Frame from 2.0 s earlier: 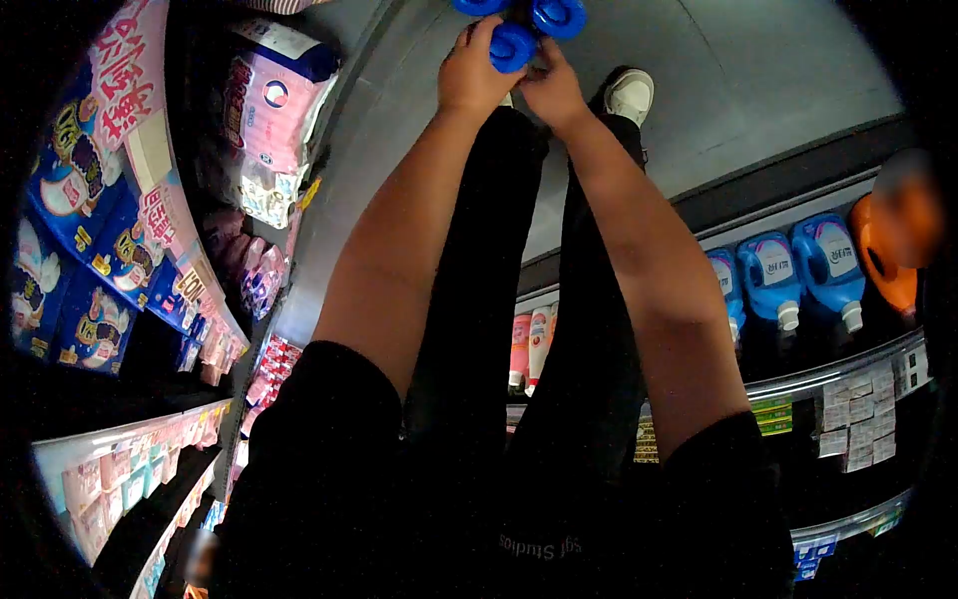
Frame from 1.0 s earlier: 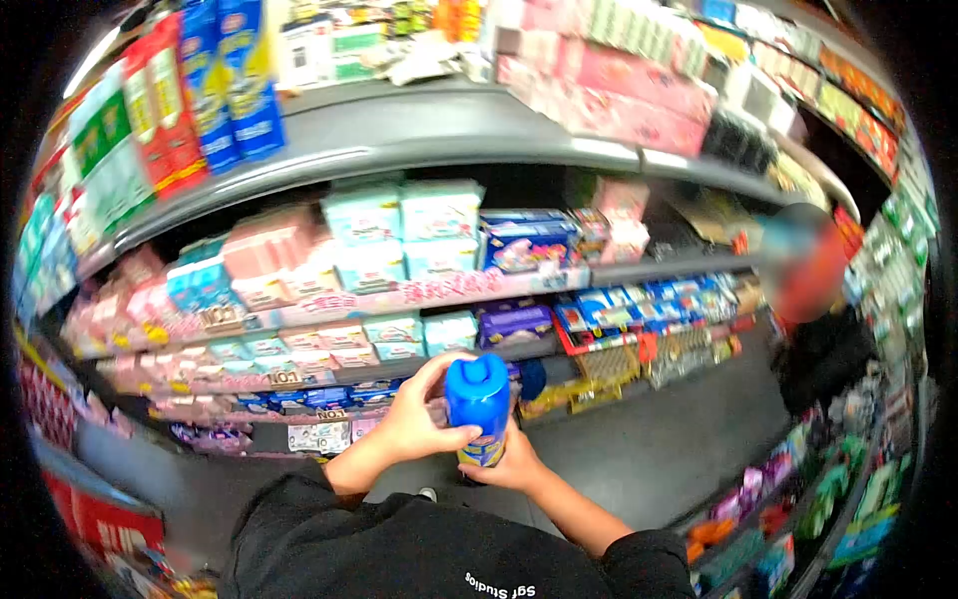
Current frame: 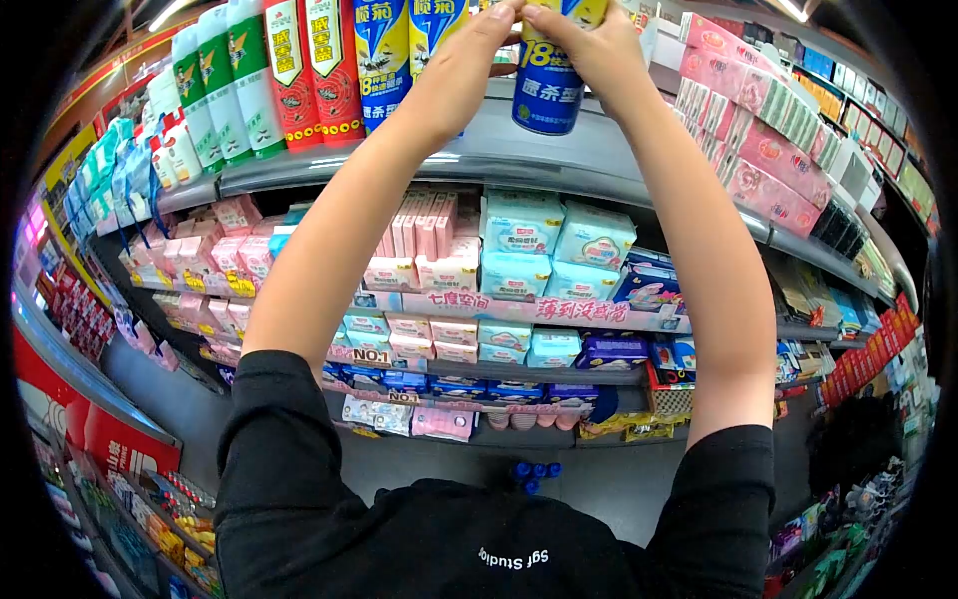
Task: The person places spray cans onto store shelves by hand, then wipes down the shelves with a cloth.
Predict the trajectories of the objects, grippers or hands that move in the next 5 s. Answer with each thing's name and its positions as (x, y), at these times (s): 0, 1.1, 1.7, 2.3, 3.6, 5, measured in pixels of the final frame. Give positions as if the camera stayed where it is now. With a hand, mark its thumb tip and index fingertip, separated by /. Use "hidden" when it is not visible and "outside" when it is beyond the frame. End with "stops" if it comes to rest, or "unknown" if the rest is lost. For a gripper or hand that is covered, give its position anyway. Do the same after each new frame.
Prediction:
blue and yellow spray can: (557, 52) (489, 64) (473, 26) (464, 21) (458, 17) hidden
left hand: (493, 7)/(522, 2) (469, 57)/(480, 63) (505, 123)/(484, 90) (497, 159)/(482, 119) (480, 164)/(483, 135) (500, 495)/(503, 492)
right hand: (532, 10)/outside (489, 54)/(503, 48) (493, 105)/(521, 66) (493, 111)/(525, 71) (491, 131)/(516, 87) (556, 518)/(565, 512)

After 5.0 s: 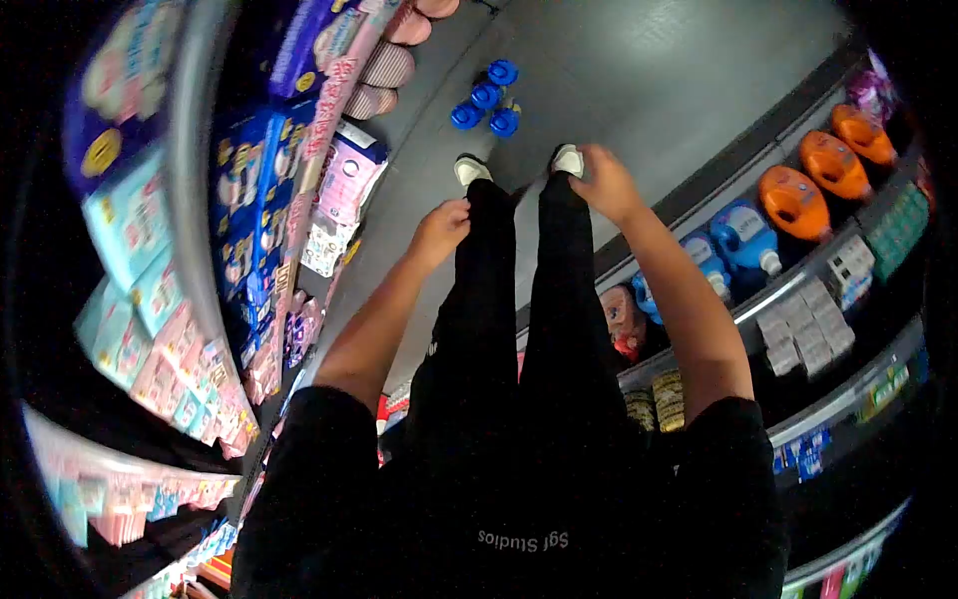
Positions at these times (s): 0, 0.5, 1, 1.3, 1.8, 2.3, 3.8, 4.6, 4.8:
blue and yellow spray can: (506, 121) (496, 127) (528, 160) (542, 379) outside hidden hidden hidden hidden
left hand: (463, 228)/(466, 213) (507, 141)/(488, 122) (530, 202)/(511, 143) (561, 418)/(526, 312) unknown
right hand: (571, 181)/(579, 152) (503, 135)/(495, 111) (528, 182)/(539, 131) (511, 490)/(552, 400) outside unknown

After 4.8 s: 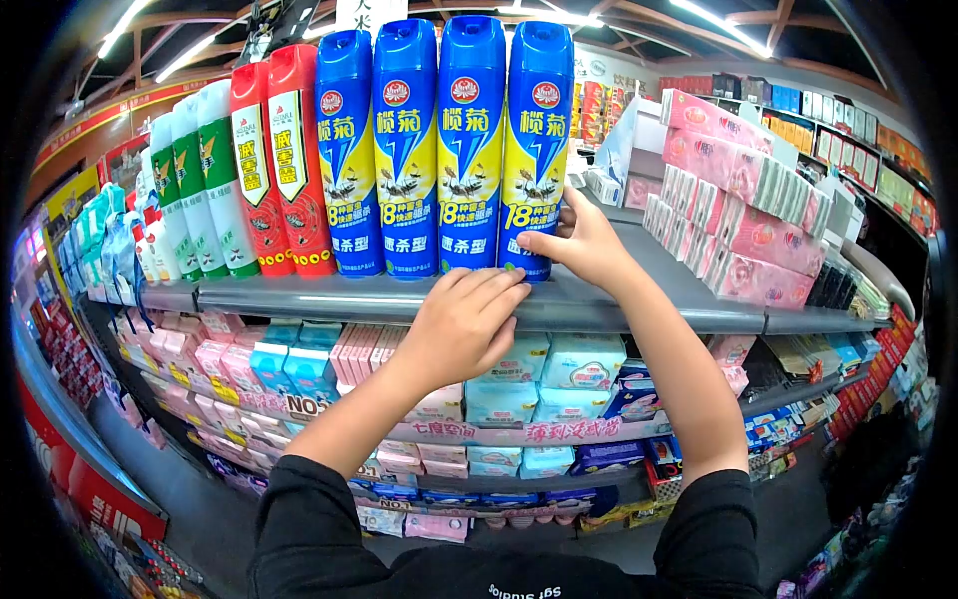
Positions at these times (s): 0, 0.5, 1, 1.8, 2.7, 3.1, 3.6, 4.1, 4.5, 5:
blue and yellow spray can: (536, 150) (534, 158) (534, 171) (550, 165) stops
blue and yellow spray can: (524, 564) (524, 564) (524, 564) (524, 564) (524, 564) (522, 567) (558, 590) (659, 523) (702, 305) (612, 192)
left hand: (506, 319)/(525, 287) (508, 320)/(528, 285) (498, 334)/(515, 308) (420, 589)/(418, 586) (515, 578)/(523, 559) (516, 573)/(524, 561) outside/(557, 578) (661, 565)/(653, 498) (701, 377)/(713, 308) (596, 119)/(607, 117)
right hand: (518, 237)/(536, 191) (519, 237)/(533, 193) (519, 239)/(540, 198) outside outside/(548, 598) (511, 579)/(525, 573) outside/(554, 587) (622, 570)/(660, 517) (706, 394)/(733, 309) (628, 124)/(646, 108)

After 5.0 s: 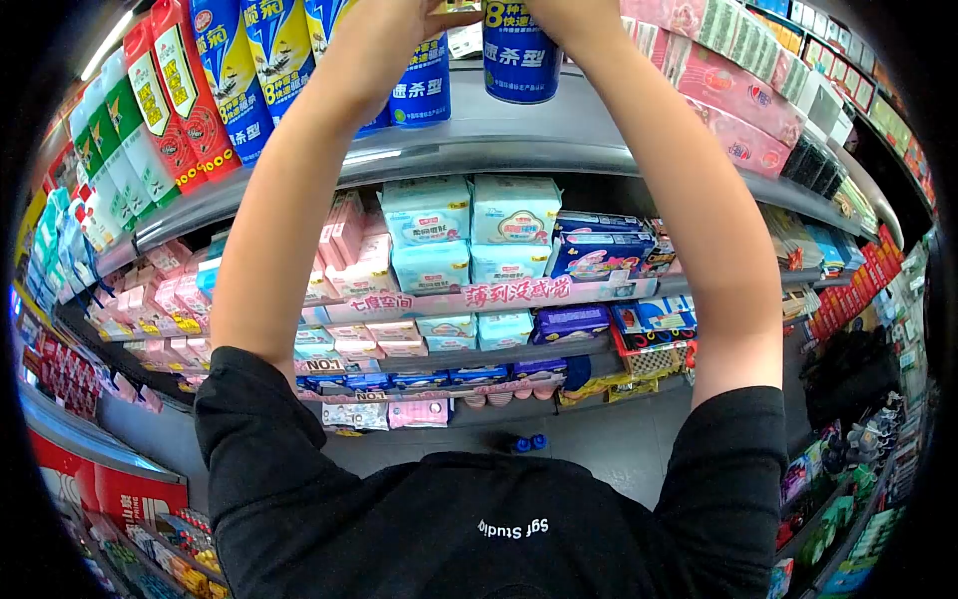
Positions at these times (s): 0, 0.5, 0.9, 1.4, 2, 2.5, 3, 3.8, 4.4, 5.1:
blue and yellow spray can: (522, 30) (514, 26) outside outside outside (481, 32) stops
blue and yellow spray can: (521, 445) (521, 445) (521, 445) (521, 445) (521, 445) (521, 445) (521, 445) (521, 445) (520, 448) (560, 448)
left hand: outside outside (454, 3)/(475, 15) (519, 135)/(495, 98) (506, 144)/(481, 104) (439, 368)/(443, 361) (410, 473)/(405, 476) (515, 457)/(515, 445) (520, 453)/(525, 439) (569, 452)/(580, 431)
right hand: outside outside outside (487, 76)/(508, 47) (477, 77)/(499, 51) (611, 311)/(613, 304) (622, 545)/(625, 551) (538, 473)/(542, 469) (518, 456)/(527, 450) (552, 459)/(563, 437)

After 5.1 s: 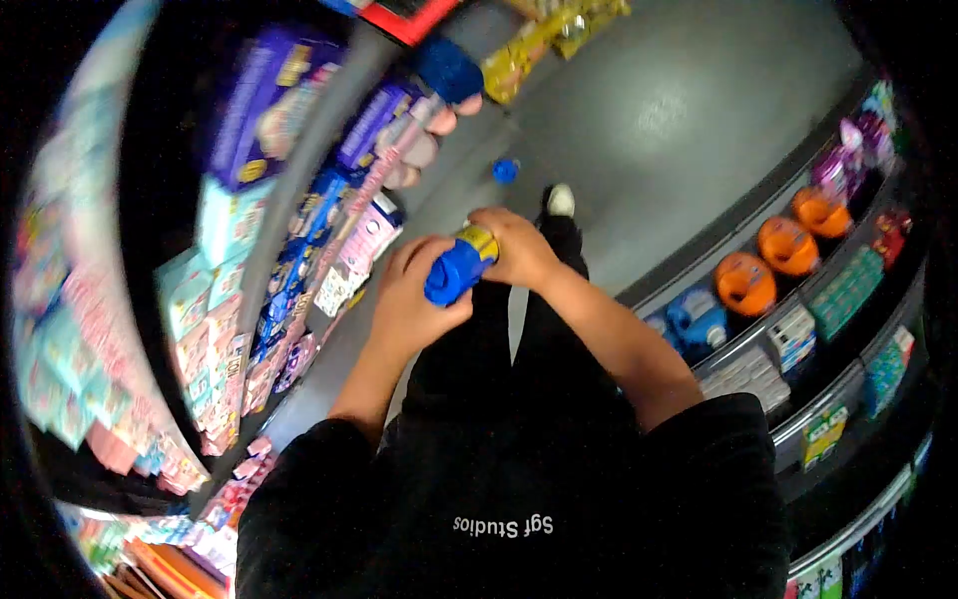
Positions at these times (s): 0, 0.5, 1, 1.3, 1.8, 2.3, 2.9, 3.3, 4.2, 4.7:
blue and yellow spray can: (461, 265) (147, 431) hidden hidden hidden hidden hidden hidden hidden hidden
left hand: (462, 290)/(450, 245) outside/(74, 500) unknown
right hand: (479, 266)/(472, 220) (308, 437)/(209, 298) unknown

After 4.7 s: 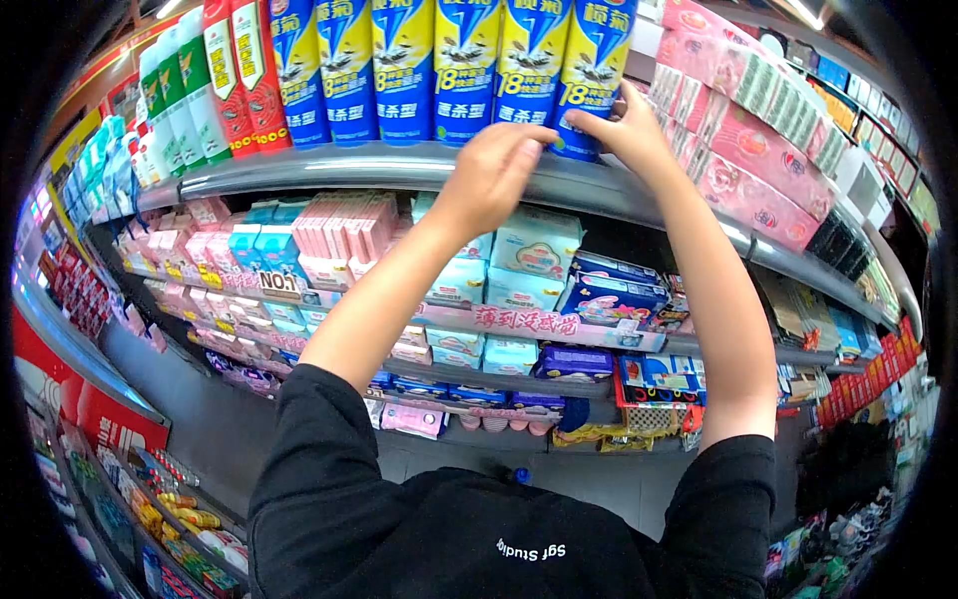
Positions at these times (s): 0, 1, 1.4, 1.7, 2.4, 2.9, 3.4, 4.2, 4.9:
left hand: (534, 144)/(549, 138) (485, 115)/(518, 119) (487, 116)/(518, 120) (487, 118)/(518, 122) (486, 119)/(519, 123) (489, 118)/(521, 122) (499, 119)/(528, 131) stops
right hand: (565, 116)/(593, 84) (618, 57)/(566, 73) (618, 58)/(566, 75) (616, 58)/(564, 72) (614, 60)/(565, 74) (623, 54)/(568, 67) (617, 58)/(567, 67) (613, 60)/(565, 66) (650, 63)/(600, 72)

